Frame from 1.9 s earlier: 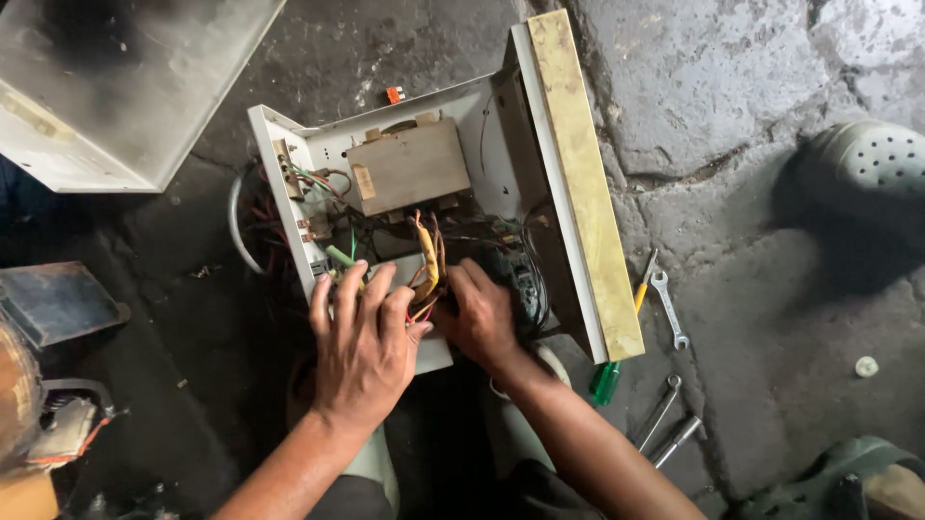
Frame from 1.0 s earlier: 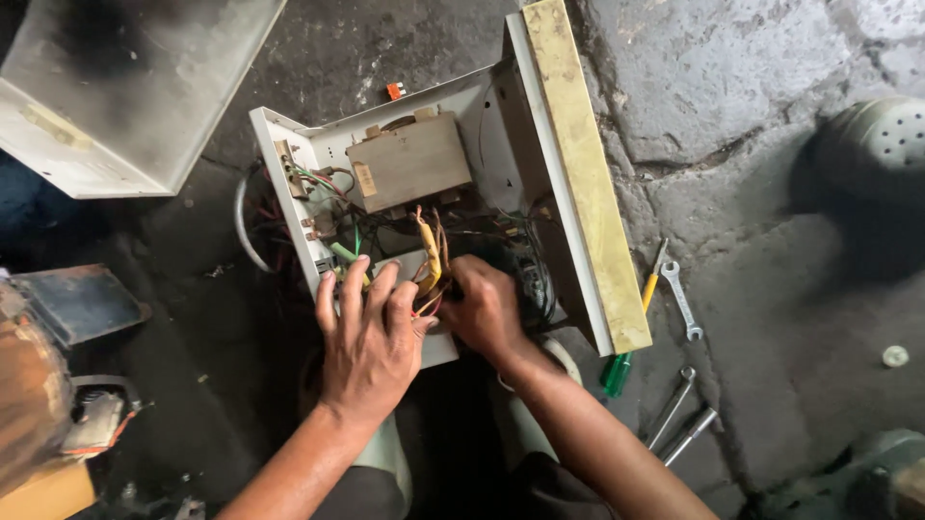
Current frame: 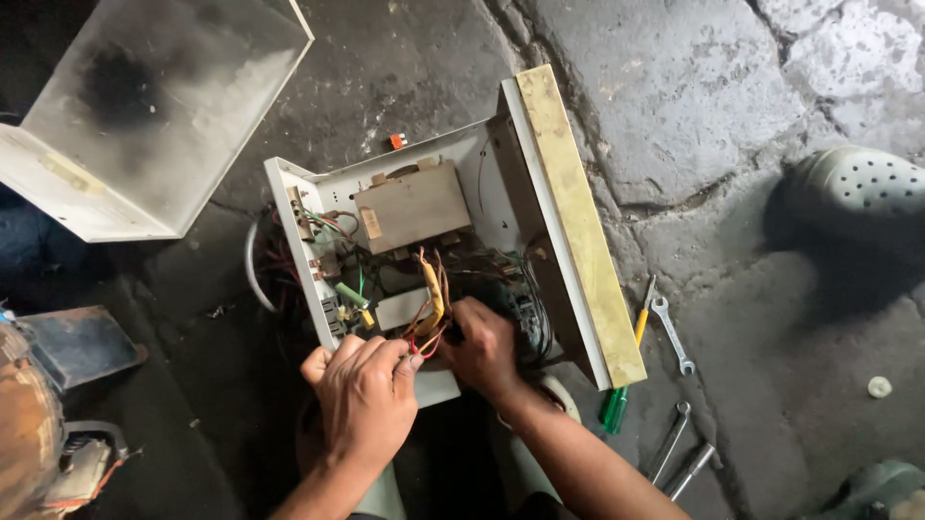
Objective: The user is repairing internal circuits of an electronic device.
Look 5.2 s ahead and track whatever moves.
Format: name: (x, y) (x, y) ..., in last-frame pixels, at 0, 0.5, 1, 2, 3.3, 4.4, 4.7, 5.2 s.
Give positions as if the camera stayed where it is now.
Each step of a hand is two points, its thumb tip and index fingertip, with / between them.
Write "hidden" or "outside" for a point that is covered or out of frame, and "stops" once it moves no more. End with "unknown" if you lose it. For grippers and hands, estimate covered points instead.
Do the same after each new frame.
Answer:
left hand: (418, 354)/(409, 355) (422, 360)/(408, 360) (418, 361)/(407, 365) (389, 357)/(399, 352) (383, 359)/(368, 319) (381, 323)/(345, 243) (376, 332)/(342, 248) (377, 334)/(351, 252)

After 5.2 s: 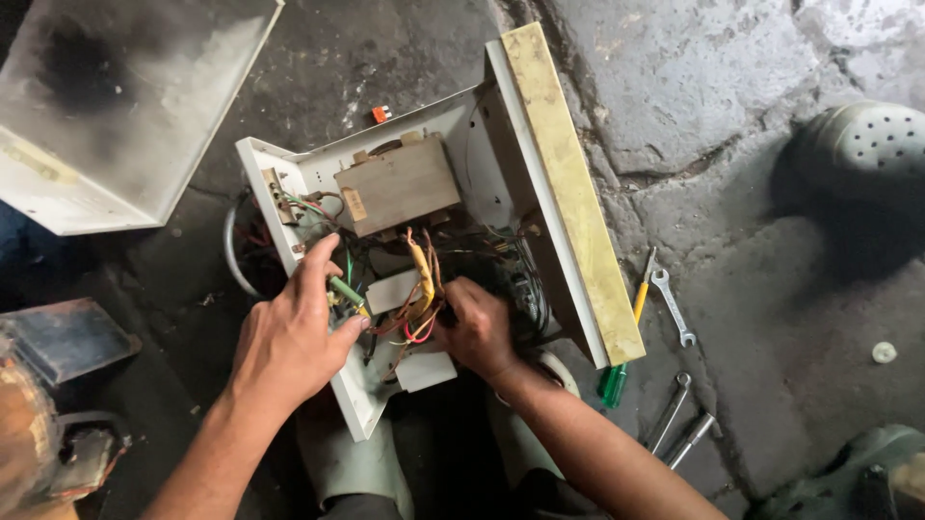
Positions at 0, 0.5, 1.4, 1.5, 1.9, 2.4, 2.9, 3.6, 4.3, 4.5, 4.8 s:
left hand: (362, 319)/(328, 234) (366, 316)/(314, 237) (311, 406)/(271, 349) (326, 379)/(280, 328) (347, 360)/(266, 315) (394, 371)/(390, 348) (418, 368)/(443, 336) (423, 340)/(430, 307) (407, 350)/(431, 306) (408, 346)/(430, 301) (412, 345)/(430, 303)
right hand: (427, 311)/(443, 302) (424, 315)/(448, 306) (433, 324)/(450, 312) (429, 325)/(451, 318) (437, 317)/(455, 309) (439, 317)/(450, 300) (482, 309)/(478, 279) (454, 300)/(441, 291) (458, 311)/(445, 284) (447, 303)/(437, 285) (447, 296)/(437, 288)

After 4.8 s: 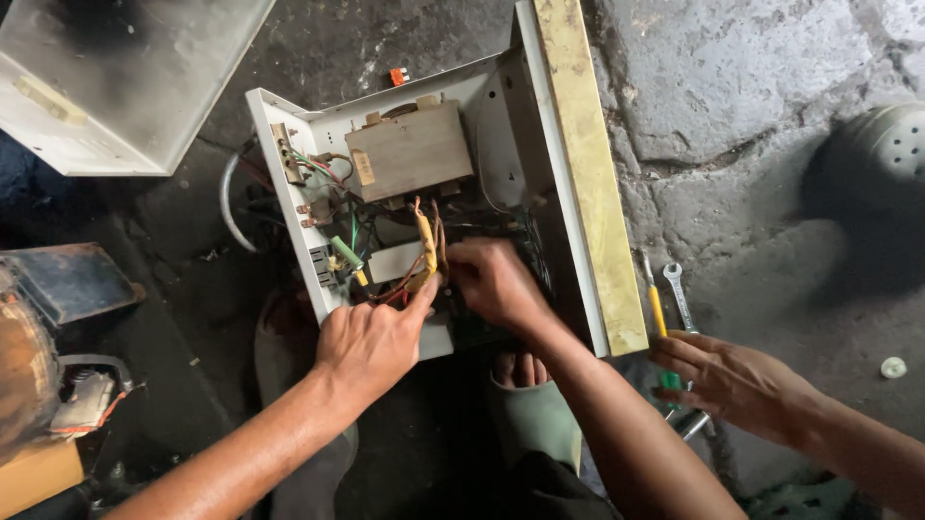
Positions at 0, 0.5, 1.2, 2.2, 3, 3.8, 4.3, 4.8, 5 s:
left hand: (412, 315)/(433, 275) (418, 315)/(432, 277) (424, 317)/(432, 282) (414, 334)/(422, 302) stops
right hand: (452, 269)/(442, 260) (458, 271)/(439, 258) (450, 282)/(437, 261) (502, 334)/(509, 303) (484, 333)/(492, 291) (485, 345)/(499, 283) (490, 343)/(504, 285) (494, 340)/(506, 289) (496, 339)/(513, 284)

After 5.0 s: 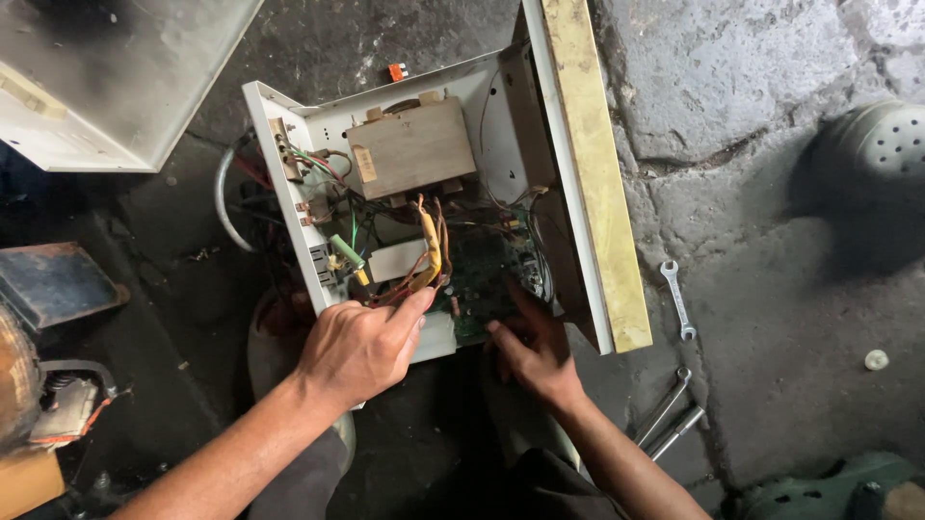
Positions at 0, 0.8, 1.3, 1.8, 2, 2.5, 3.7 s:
yellow-sleeved bundle of red and brown wires: (434, 257) (434, 259) (435, 257) (435, 255) (441, 257) (410, 254) (419, 257)
left hand: (418, 320)/(426, 291) (420, 324)/(427, 292) (409, 330)/(421, 309) (339, 325)/(347, 288) (351, 325)/(358, 288) (335, 321)/(339, 282) (344, 319)/(351, 283)
right hand: (492, 330)/(509, 276) (491, 332)/(502, 277) (491, 329)/(496, 294) (464, 305)/(453, 277) (473, 306)/(461, 286) (438, 308)/(436, 291) (429, 307)/(441, 303)

